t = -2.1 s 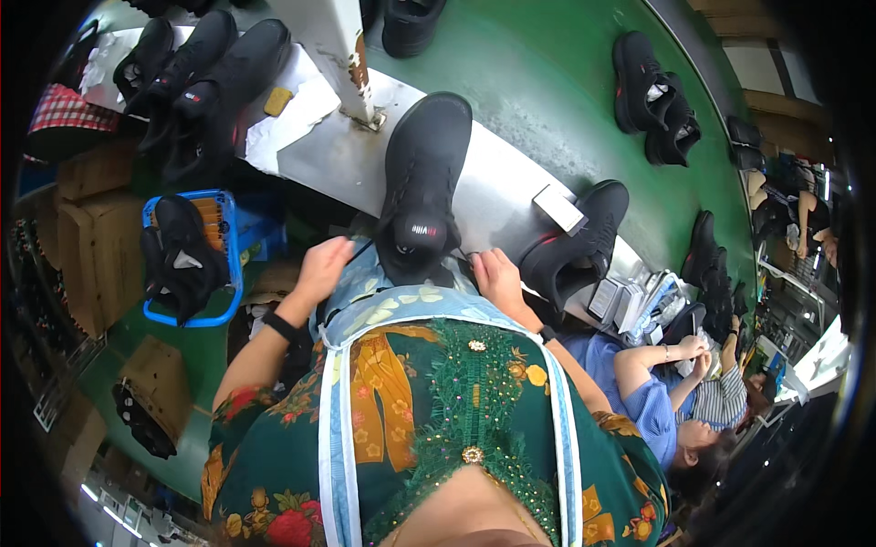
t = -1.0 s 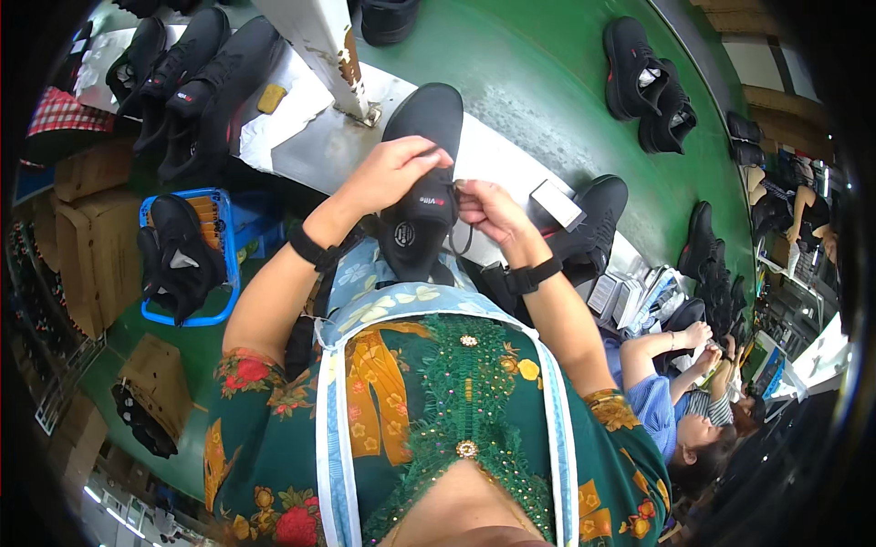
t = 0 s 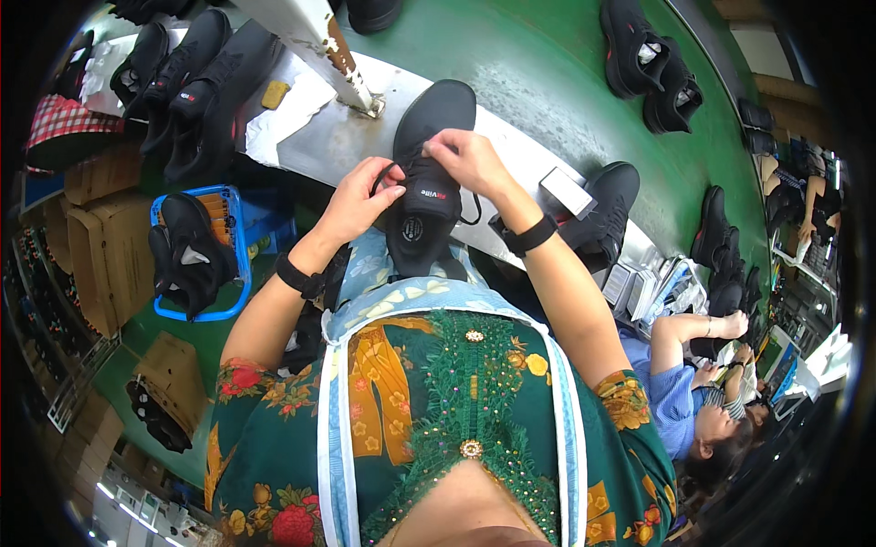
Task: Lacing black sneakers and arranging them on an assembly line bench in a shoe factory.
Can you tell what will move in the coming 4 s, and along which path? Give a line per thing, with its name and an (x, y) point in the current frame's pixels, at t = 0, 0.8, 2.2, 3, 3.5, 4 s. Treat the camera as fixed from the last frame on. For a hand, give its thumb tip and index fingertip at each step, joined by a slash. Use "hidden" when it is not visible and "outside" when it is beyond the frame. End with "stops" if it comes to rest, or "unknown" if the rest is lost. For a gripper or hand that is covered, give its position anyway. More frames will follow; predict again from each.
black sneaker with red tongue logo: (428, 178) (408, 218) (417, 187) (432, 180) (426, 170) (443, 191)
left hand: (397, 193)/(396, 179) (433, 157)/(437, 161) (364, 139)/(379, 127) (443, 206)/(465, 191) (450, 209)/(465, 194) (457, 216)/(474, 196)
right hand: (432, 149)/(432, 149) (416, 112)/(382, 96) (397, 186)/(387, 165) (473, 197)/(480, 190) (461, 211)/(450, 179) (535, 247)/(546, 215)

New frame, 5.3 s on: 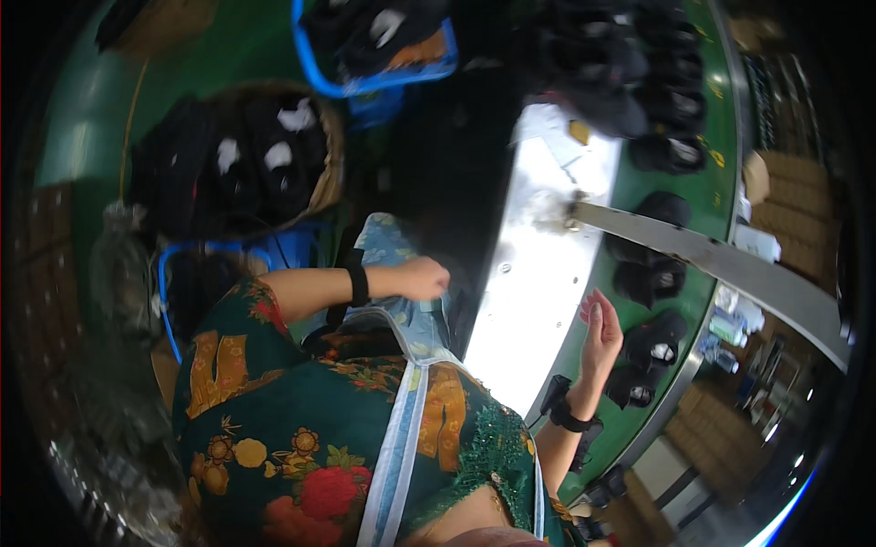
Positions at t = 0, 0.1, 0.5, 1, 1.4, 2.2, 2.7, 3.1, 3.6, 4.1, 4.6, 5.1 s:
black sneaker with barcode tag: hidden hidden hidden (366, 198) (393, 214) (170, 179) (329, 195) (348, 216) (465, 203) (576, 168) (581, 155) (581, 155)
black lace-up sneaker: hidden hidden hidden hidden hidden hidden hidden hidden hidden hidden (709, 86) (686, 107)
left hand: (439, 289)/(439, 288) (404, 278)/(403, 278) (369, 237)/(357, 232) (377, 229)/(353, 218) (374, 223)/(375, 220) (179, 243)/(170, 225) (286, 239)/(282, 215) (308, 249)/(306, 227) (400, 200)/(418, 179) (534, 134)/(550, 127) (676, 24)/(672, 27) (665, 29)/(657, 20)
right hand: (600, 307)/(600, 293) (588, 305)/(594, 296) (573, 302)/(592, 299) (578, 314)/(597, 311) (579, 299)/(594, 296) (577, 294)/(594, 287) (571, 291)/(591, 284) (568, 292)/(589, 285) (555, 287)/(581, 281) (525, 242)/(519, 229) (681, 82)/(669, 81) (667, 77)/(658, 100)

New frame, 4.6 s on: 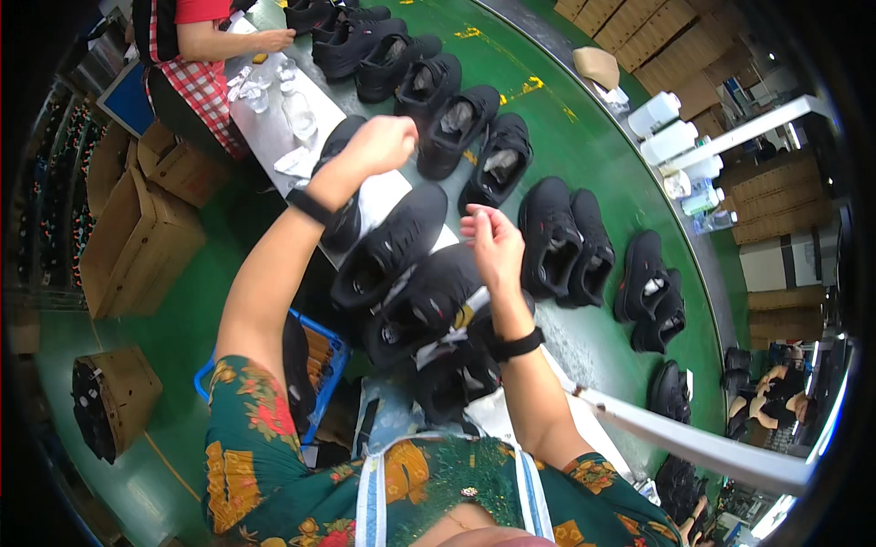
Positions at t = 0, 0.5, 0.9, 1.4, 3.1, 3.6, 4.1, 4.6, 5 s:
black lace-up sneaker: (394, 66) (394, 66) (400, 64) (392, 63) (565, 470) (546, 395) stops
black lace-up sneaker with tag: (427, 89) (427, 89) (426, 93) (425, 87) (533, 486) (545, 415) (554, 428) (542, 438) (549, 432)
black sneaker with red side mark: (457, 130) (457, 130) (457, 129) (458, 130) (612, 463) (600, 455) (589, 461) stops
black lace-up sneaker: (498, 161) (500, 151) (498, 149) (499, 150) (638, 477) (628, 469) (613, 479) stops
left hand: (411, 142)/(412, 142) (410, 95)/(397, 93) (414, 86)/(388, 62) (403, 73)/(397, 70) (520, 506)/(526, 493) (533, 434)/(531, 420) (528, 480)/(520, 477) (510, 458)/(502, 455) (520, 467)/(524, 444)
right hand: (477, 211)/(467, 213) (460, 147)/(477, 168) (466, 154)/(485, 166) (471, 149)/(482, 159) (612, 489)/(616, 483) (598, 480)/(602, 481) (545, 483)/(548, 476) (549, 513)/(547, 516) (546, 476)/(562, 459)

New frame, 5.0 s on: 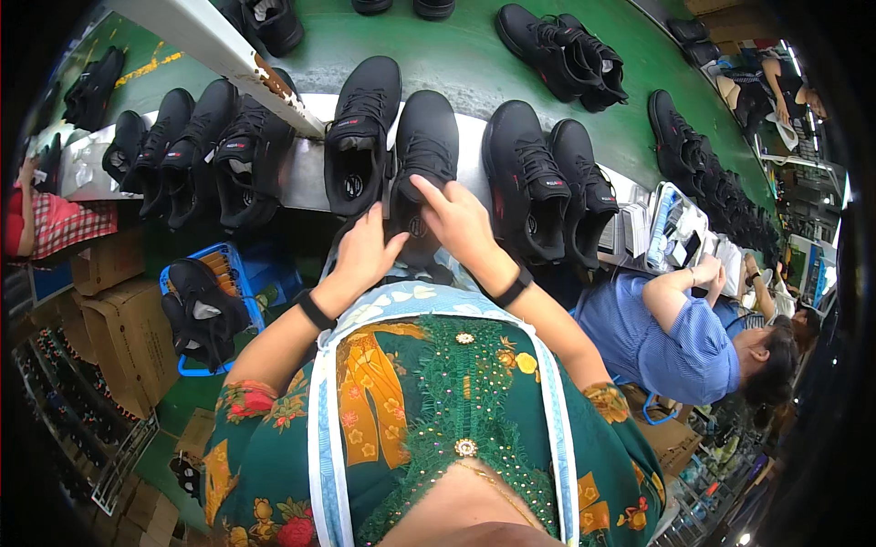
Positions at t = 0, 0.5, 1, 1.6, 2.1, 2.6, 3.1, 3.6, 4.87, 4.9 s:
black lace-up sneaker with tag: (423, 171) (439, 186) (443, 193) (442, 187) (444, 186) (443, 187) (442, 190) (438, 192) stops
left hand: (397, 228)/(378, 200) (398, 230)/(387, 230) (437, 167)/(436, 162) (418, 183)/(409, 184) (427, 187)/(421, 180) (421, 196)/(412, 193) (426, 212)/(421, 204) (417, 244)/(396, 222) (407, 214)/(406, 222) (414, 213)/(414, 221)
right hand: (432, 219)/(426, 184) (429, 238)/(423, 229) (467, 180)/(473, 162) (467, 189)/(470, 170) (466, 195)/(469, 168) (473, 195)/(473, 187) (465, 202)/(461, 182) (460, 244)/(472, 223) (455, 160)/(450, 144) (449, 153)/(445, 135)

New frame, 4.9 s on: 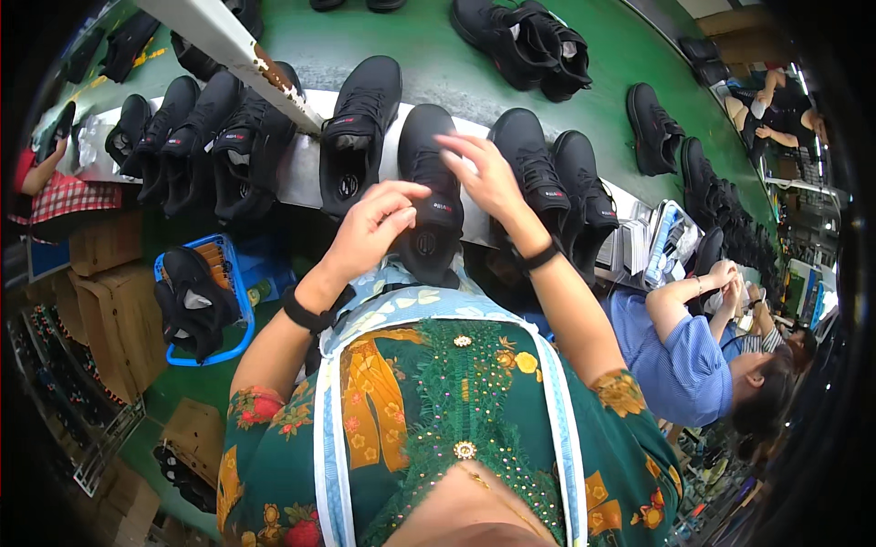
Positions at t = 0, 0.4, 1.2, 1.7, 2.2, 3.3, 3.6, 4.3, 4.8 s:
left hand: (407, 215)/(407, 224) (353, 222)/(355, 243) (416, 130)/(423, 143) (439, 218)/(453, 207) (416, 166)/(416, 166) (421, 181)/(413, 175) (413, 176)/(414, 182) (429, 149)/(425, 161) (409, 209)/(408, 201)
right hand: (448, 156)/(445, 139) (432, 131)/(420, 123) (416, 230)/(414, 235) (476, 176)/(468, 169) (446, 171)/(452, 169) (463, 179)/(467, 176) (440, 164)/(446, 162) (454, 203)/(458, 208) (430, 167)/(431, 146)

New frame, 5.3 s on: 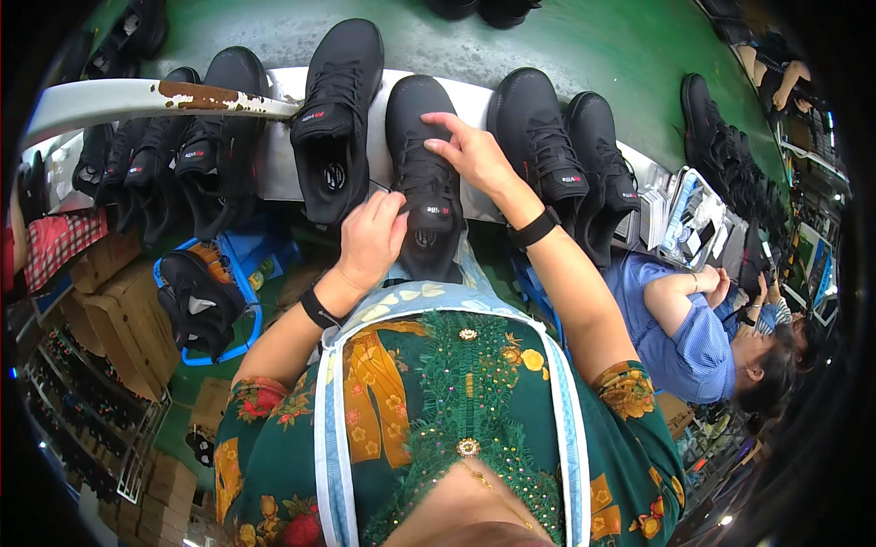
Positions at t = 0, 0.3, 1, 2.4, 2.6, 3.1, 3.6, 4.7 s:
black lace-up sneaker with tag: (424, 175) (423, 175) (424, 197) (423, 192) (430, 196) (450, 189) (434, 183) (430, 166)
left hand: (406, 211)/(401, 201) (374, 246)/(372, 267) (439, 159)/(438, 193) (430, 239)/(455, 216) (409, 182)/(406, 169) (424, 221)/(436, 209) (411, 270)/(397, 280) (395, 167)/(383, 163)
right hand: (429, 145)/(432, 119) (488, 259)/(499, 261) (383, 249)/(390, 231) (421, 94)/(424, 109) (472, 73)/(465, 98) (456, 160)/(444, 177) (424, 212)/(407, 174) (423, 197)/(412, 167)

